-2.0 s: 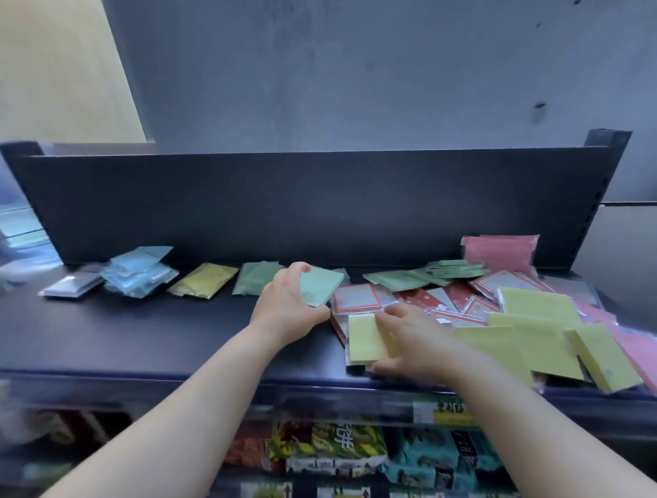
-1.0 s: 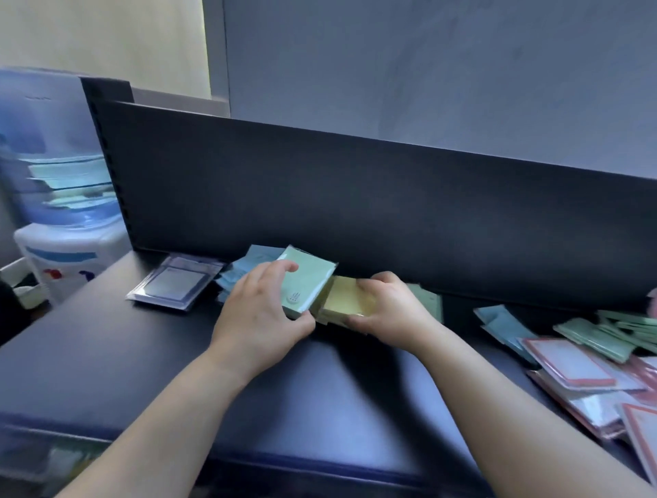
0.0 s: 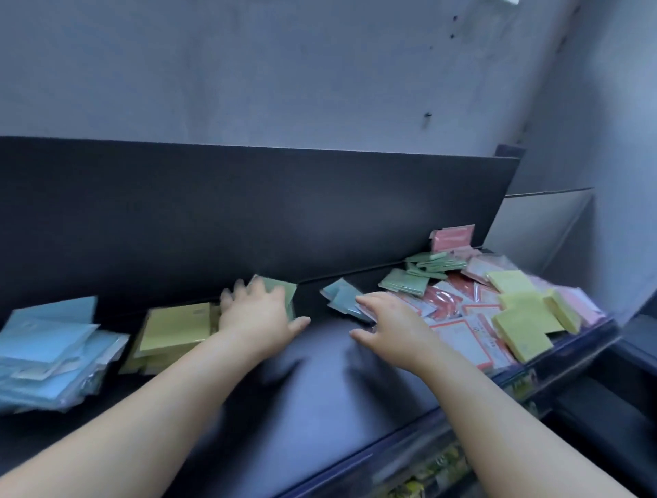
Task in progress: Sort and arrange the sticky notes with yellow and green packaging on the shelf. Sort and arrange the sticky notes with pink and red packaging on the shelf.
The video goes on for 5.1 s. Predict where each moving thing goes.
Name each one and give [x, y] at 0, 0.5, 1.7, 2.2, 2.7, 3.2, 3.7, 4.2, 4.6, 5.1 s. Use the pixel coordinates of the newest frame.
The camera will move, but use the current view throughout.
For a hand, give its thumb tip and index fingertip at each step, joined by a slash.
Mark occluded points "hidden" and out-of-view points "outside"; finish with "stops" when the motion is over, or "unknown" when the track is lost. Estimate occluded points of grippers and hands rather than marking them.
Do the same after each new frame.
pink sticky note packs: [452, 238] [452, 238] [460, 238] [450, 241] [454, 230] [441, 239] [342, 330] [196, 433] outside outside
left hand: [308, 316]/[279, 293] [465, 314]/[440, 283] [456, 244]/[445, 226] [440, 240]/[439, 232] [453, 223]/[454, 220] [429, 241]/[439, 238] [315, 343]/[320, 337] [112, 468]/[126, 448] outside outside
right hand: [349, 327]/[353, 292] [472, 323]/[465, 289] [512, 252]/[504, 236] [476, 238]/[460, 224] [471, 223]/[462, 222] [456, 216]/[452, 217] [368, 282]/[359, 283] [247, 347]/[227, 353] [140, 396]/[113, 414] outside

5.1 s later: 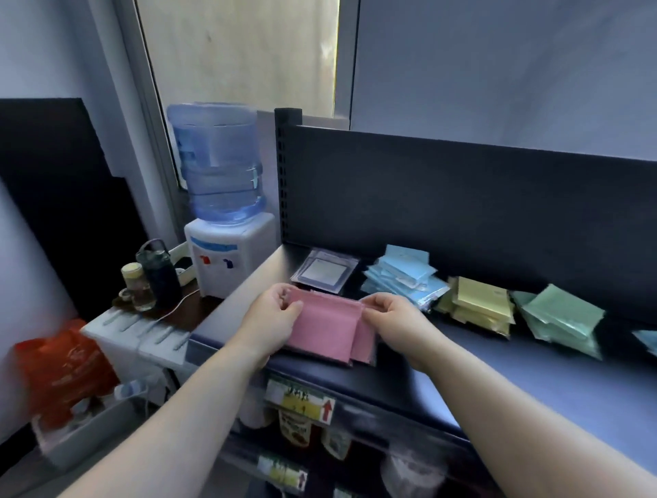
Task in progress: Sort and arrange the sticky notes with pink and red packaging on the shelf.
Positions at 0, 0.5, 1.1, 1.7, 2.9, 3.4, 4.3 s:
red-bordered white note pack: outside outside outside outside outside [543, 389] [450, 400]
red-bordered white note pack: outside outside outside outside outside outside [504, 367]
left hand: [301, 300]/[303, 297] [364, 305]/[357, 278] outside/[645, 390] outside outside [563, 400]/[475, 338] [421, 373]/[418, 355]
right hand: [362, 311]/[352, 309] [403, 324]/[395, 304] outside outside outside outside/[647, 378] [449, 357]/[442, 361]

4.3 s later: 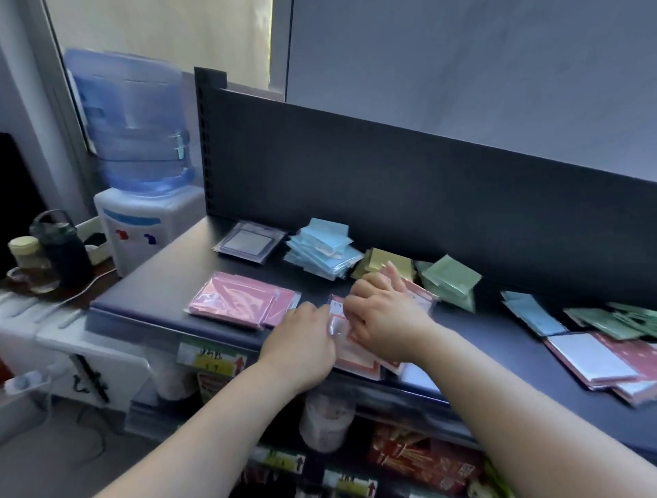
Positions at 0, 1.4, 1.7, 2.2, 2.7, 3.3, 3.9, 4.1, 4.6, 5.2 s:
red-bordered white note pack: [395, 318] [393, 334] stops
red-bordered white note pack: outside outside outside outside [653, 368] [400, 325] [367, 331] [368, 331] [361, 328] [361, 328]
yellow sticky note pack: outside outside outside outside outside [486, 324] [388, 257] [383, 260] [394, 262] [394, 262]
left hand: [328, 328]/[329, 314] [635, 405]/[611, 360] outside outside [614, 361]/[640, 351] [367, 311]/[377, 291] [356, 315]/[350, 283] [358, 309]/[352, 283] [454, 321]/[446, 282] outside
right hand: [350, 311]/[349, 318] outside outside outside outside [477, 343]/[484, 294] [381, 263]/[403, 243] [376, 255]/[394, 251] [456, 294]/[476, 275] outside

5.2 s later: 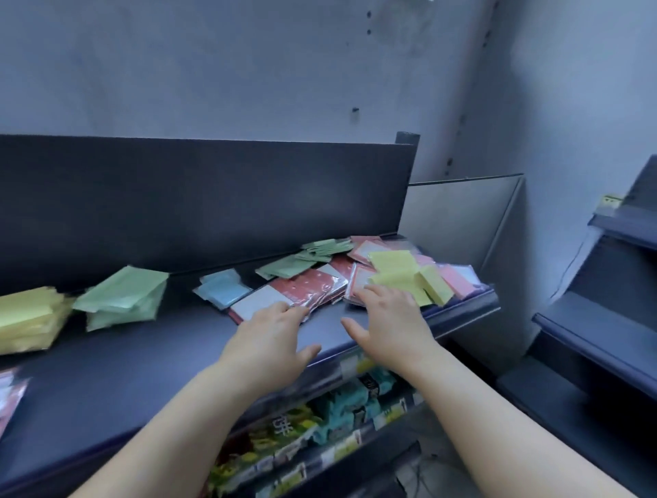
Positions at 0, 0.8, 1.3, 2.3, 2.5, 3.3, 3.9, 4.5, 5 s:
yellow sticky note pack: [402, 289] [402, 293] [390, 279] [181, 337] [92, 331] outside stops
narrow yellow sticky note pack: [434, 284] [430, 278] [419, 264] [258, 318] [218, 325] [7, 281] [6, 300] stops
left hand: [323, 337]/[311, 302] [401, 296]/[379, 271] [388, 276]/[372, 270] [150, 349]/[166, 341] [57, 344]/[75, 338] outside outside [270, 316]/[255, 285] [343, 291]/[329, 270]
right hand: [341, 314]/[351, 288] [424, 280]/[429, 265] [410, 262]/[414, 238] [247, 316]/[234, 273] [204, 326]/[193, 281] outside/[11, 249] [9, 299]/[37, 262] [277, 304]/[286, 275] [384, 298]/[383, 269]

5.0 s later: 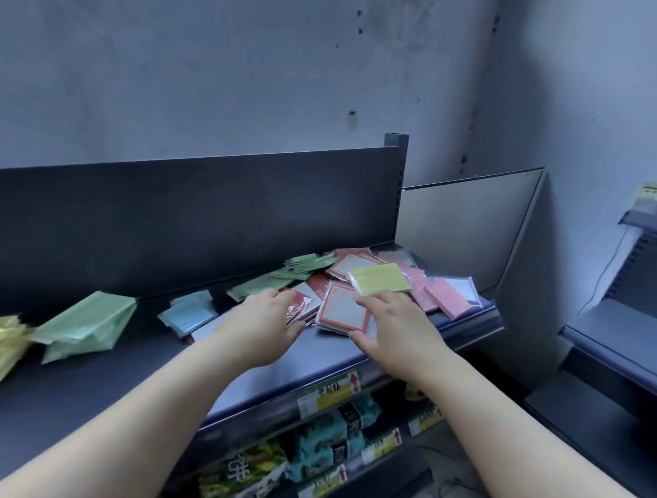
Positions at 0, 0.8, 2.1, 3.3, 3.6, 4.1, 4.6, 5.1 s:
yellow sticky note pack: [379, 279] [368, 284] [163, 337] outside stops
small green sticky note pack: [302, 260] [313, 263] [58, 375] outside [37, 301] [73, 308] [70, 321] [70, 321]
left hand: [304, 317]/[294, 292] [301, 266]/[324, 252] [27, 394]/[58, 356] outside outside/[31, 281] [117, 325]/[114, 316] [269, 324]/[261, 304] [286, 299]/[263, 278]
right hand: [347, 326]/[352, 290] [378, 298]/[359, 258] [173, 364]/[158, 328] outside [46, 343]/[74, 297] [169, 351]/[193, 303] [319, 334]/[324, 295] [348, 299]/[351, 272]

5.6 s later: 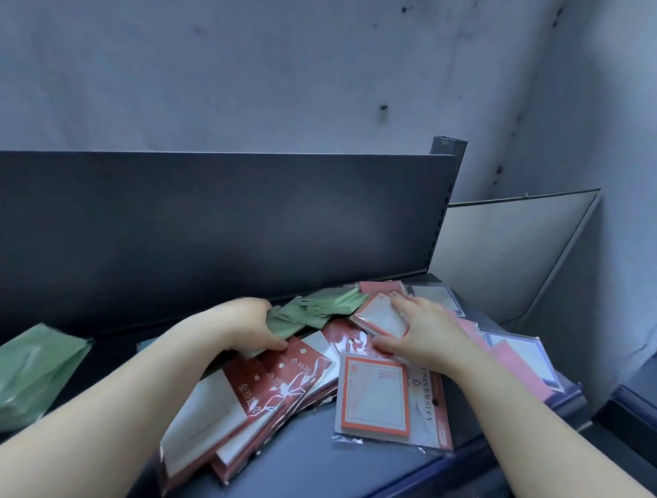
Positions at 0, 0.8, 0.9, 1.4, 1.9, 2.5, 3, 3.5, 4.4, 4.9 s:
green sticky note pack: [273, 324] [196, 380] [165, 419] outside [32, 336] outside stops
red-bordered white note pack: [383, 316] [331, 311] [302, 332] [197, 381] [157, 409] outside outside outside stops
left hand: [288, 343]/[270, 316] [207, 420]/[171, 373] [181, 465]/[141, 419] outside [18, 372]/[10, 330] outside outside outside [257, 454]/[217, 403] [237, 446]/[207, 371]
right hand: [372, 336]/[388, 293] [333, 344]/[337, 292] [306, 376]/[309, 315] [159, 466]/[174, 362] outside/[92, 403] outside outside outside [347, 427]/[346, 358] [281, 373]/[282, 326]

